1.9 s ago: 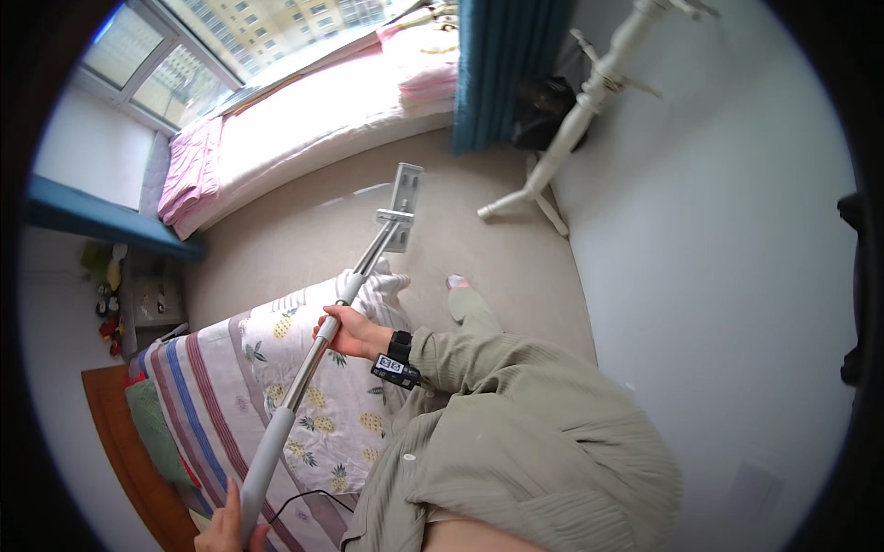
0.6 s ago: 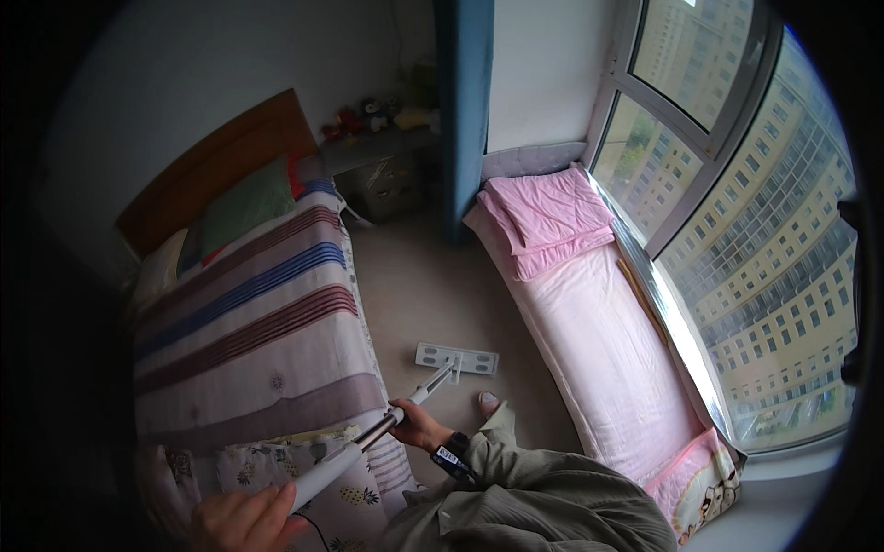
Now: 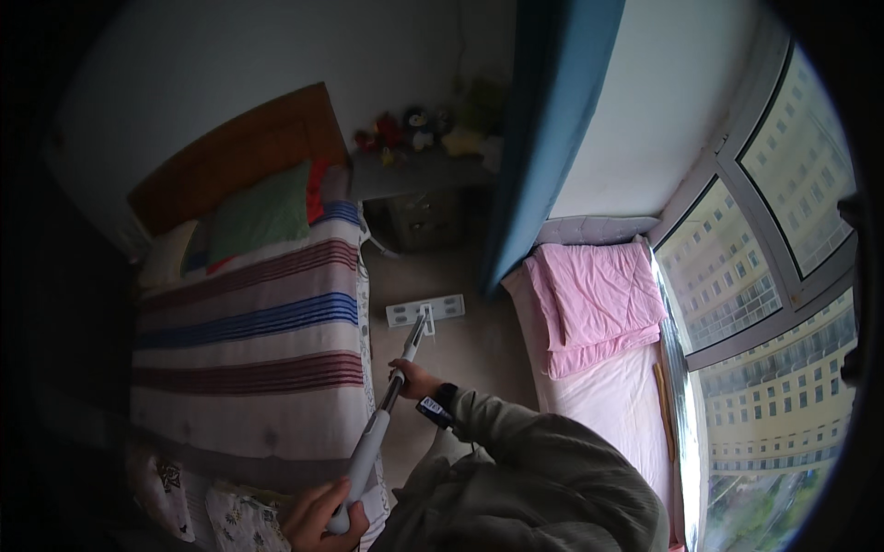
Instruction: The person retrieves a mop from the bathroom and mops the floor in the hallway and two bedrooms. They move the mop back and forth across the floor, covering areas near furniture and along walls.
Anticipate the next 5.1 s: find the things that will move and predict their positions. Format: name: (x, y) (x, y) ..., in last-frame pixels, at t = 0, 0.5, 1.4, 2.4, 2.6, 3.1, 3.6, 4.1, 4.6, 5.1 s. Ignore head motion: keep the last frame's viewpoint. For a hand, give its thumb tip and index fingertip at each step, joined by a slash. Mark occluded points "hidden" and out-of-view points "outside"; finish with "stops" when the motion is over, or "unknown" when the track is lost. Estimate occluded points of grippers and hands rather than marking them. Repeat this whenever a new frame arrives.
white flat mop: (407, 355) (443, 250) (474, 289) (460, 551) (448, 486) (403, 287) (393, 316) (441, 464) outside (427, 390)
left hand: (352, 507)/(341, 482) (413, 295)/(408, 277) (498, 367)/(495, 377) outside outside (405, 386)/(402, 389) (417, 403)/(418, 407) outside unknown
right hand: (389, 362)/(394, 366) (430, 289)/(428, 285) (465, 324)/(475, 335) outside (426, 505)/(442, 516) (390, 313)/(399, 325) (390, 336)/(399, 348) (426, 468)/(442, 482) outside (398, 410)/(411, 421)

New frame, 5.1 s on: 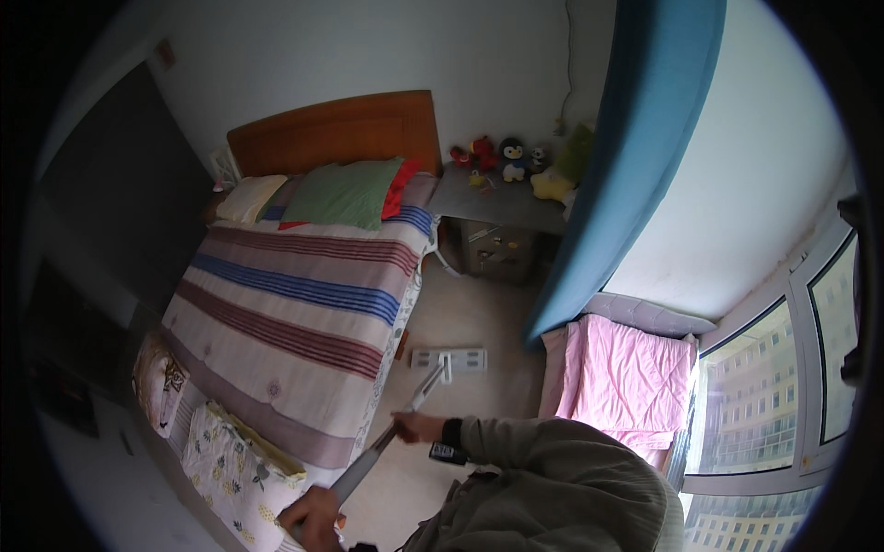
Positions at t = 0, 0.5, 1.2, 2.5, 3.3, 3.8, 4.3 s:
white flat mop: (410, 408) (437, 296) (436, 168) (437, 176) (429, 256) (480, 280) (483, 360)
small red and purple wrapper: (482, 190) (482, 190) (482, 190) (495, 176) hidden hidden hidden
left hand: (323, 506)/(327, 509) (400, 323)/(397, 339) (355, 165)/(356, 184) (332, 141)/(333, 156) (364, 228)/(360, 251) (450, 301)/(449, 314) (416, 467)/(413, 477)
right hand: (388, 414)/(394, 428) (422, 314)/(422, 331) (488, 215)/(497, 215) (500, 176)/(493, 177) (422, 319)/(416, 309) (467, 321)/(470, 332) (473, 377)/(478, 388)

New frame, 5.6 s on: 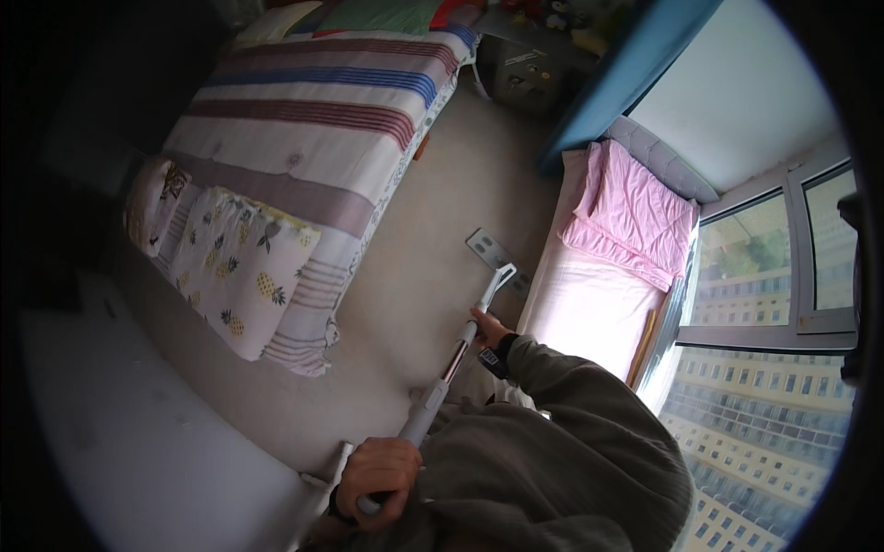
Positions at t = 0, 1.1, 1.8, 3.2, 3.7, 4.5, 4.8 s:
white flat mop: (482, 308) (376, 269) (363, 258) (319, 405) (246, 408) (232, 446) (282, 484)
left hand: (403, 492)/(396, 493) (267, 451)/(269, 453) (326, 396)/(321, 405) (184, 441)/(182, 438) (135, 428)/(136, 426) (116, 427)/(117, 424) (178, 474)/(176, 470)
right hand: (467, 308)/(467, 327) (387, 265)/(390, 283) (390, 264)/(402, 272) (362, 385)/(355, 397) (283, 381)/(280, 386) (260, 408)/(257, 412) (328, 460)/(321, 460)

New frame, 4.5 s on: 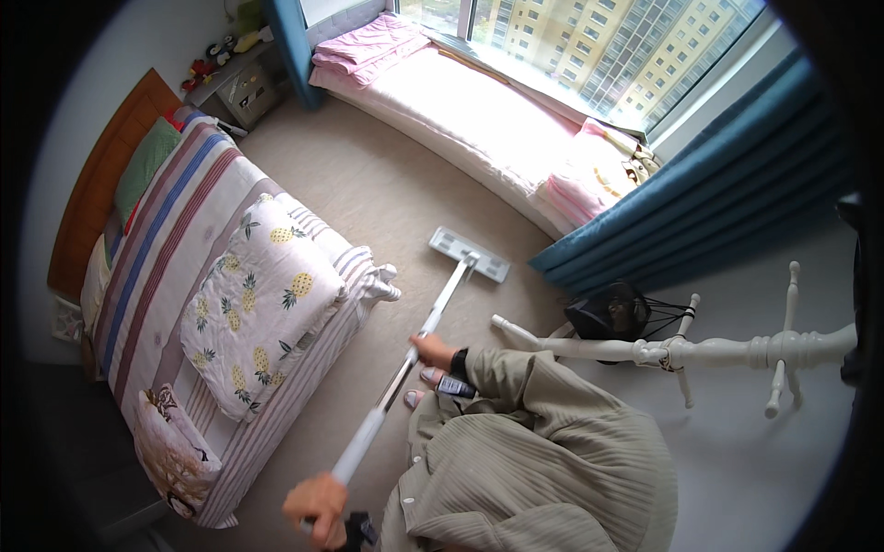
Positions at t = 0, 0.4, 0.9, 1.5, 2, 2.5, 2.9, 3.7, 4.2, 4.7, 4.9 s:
white flat mop: (430, 326) (492, 282) (374, 424) (308, 542) (410, 464) (365, 528) outside (420, 522) outside outside outside
left hand: (336, 513)/(335, 517) (452, 406)/(445, 408) outside outside outside outside outside outside outside outside unknown
right hand: (408, 335)/(414, 347) (488, 283)/(489, 296) (376, 406)/(382, 418) (303, 534)/(313, 546) (403, 433)/(405, 444) (368, 492)/(370, 504) (279, 548)/outside (418, 479)/(420, 480) (376, 510)/(374, 516) (270, 551)/outside outside

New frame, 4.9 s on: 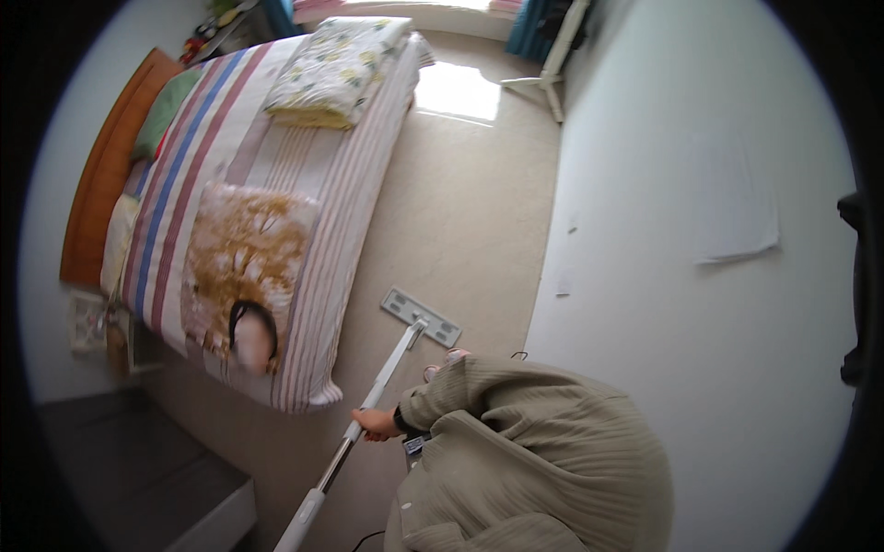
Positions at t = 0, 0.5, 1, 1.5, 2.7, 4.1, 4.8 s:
white flat mop: (369, 403) (363, 366) (381, 239) (350, 449) (439, 329) outside outside
left hand: outside outside (324, 373)/(352, 384) outside (379, 487)/(395, 490) outside outside
right hand: (351, 409)/(360, 431) (357, 369)/(367, 392) (390, 249)/(396, 256) (360, 442)/(373, 451) (425, 318)/(433, 327) outside (388, 522)/(397, 528)

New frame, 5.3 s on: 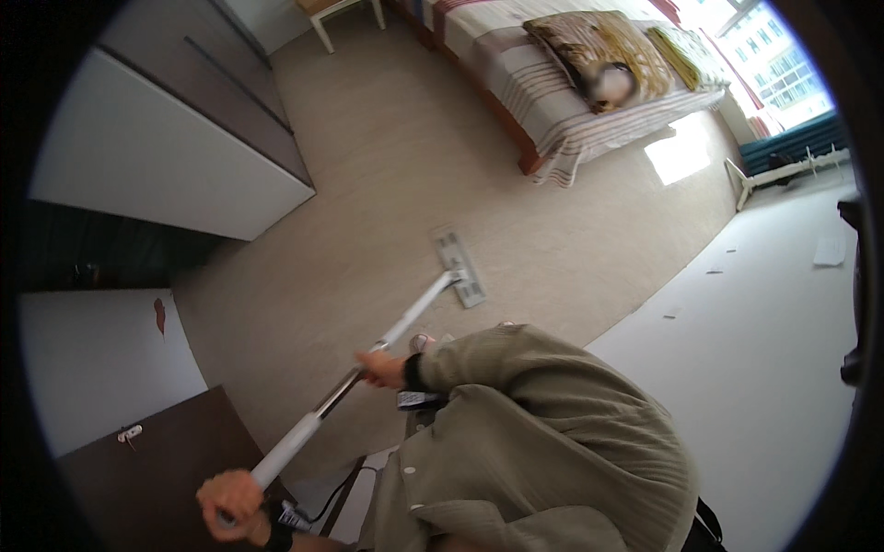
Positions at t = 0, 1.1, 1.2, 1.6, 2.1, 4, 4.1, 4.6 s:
white flat mop: (385, 342) (467, 240) (447, 236) (278, 305) (269, 223) outside outside outside
left hand: (214, 510)/(224, 502) (292, 259)/(316, 300) (259, 270)/(285, 307) (134, 460)/(167, 474) (66, 313)/(102, 336) outside outside outside
right hand: (356, 352)/(361, 369) (462, 242)/(466, 254) (438, 245)/(440, 257) (266, 342)/(275, 358) (276, 255)/(276, 270) (344, 23)/(341, 27) (332, 24)/(327, 29) (275, 44)/(276, 49)

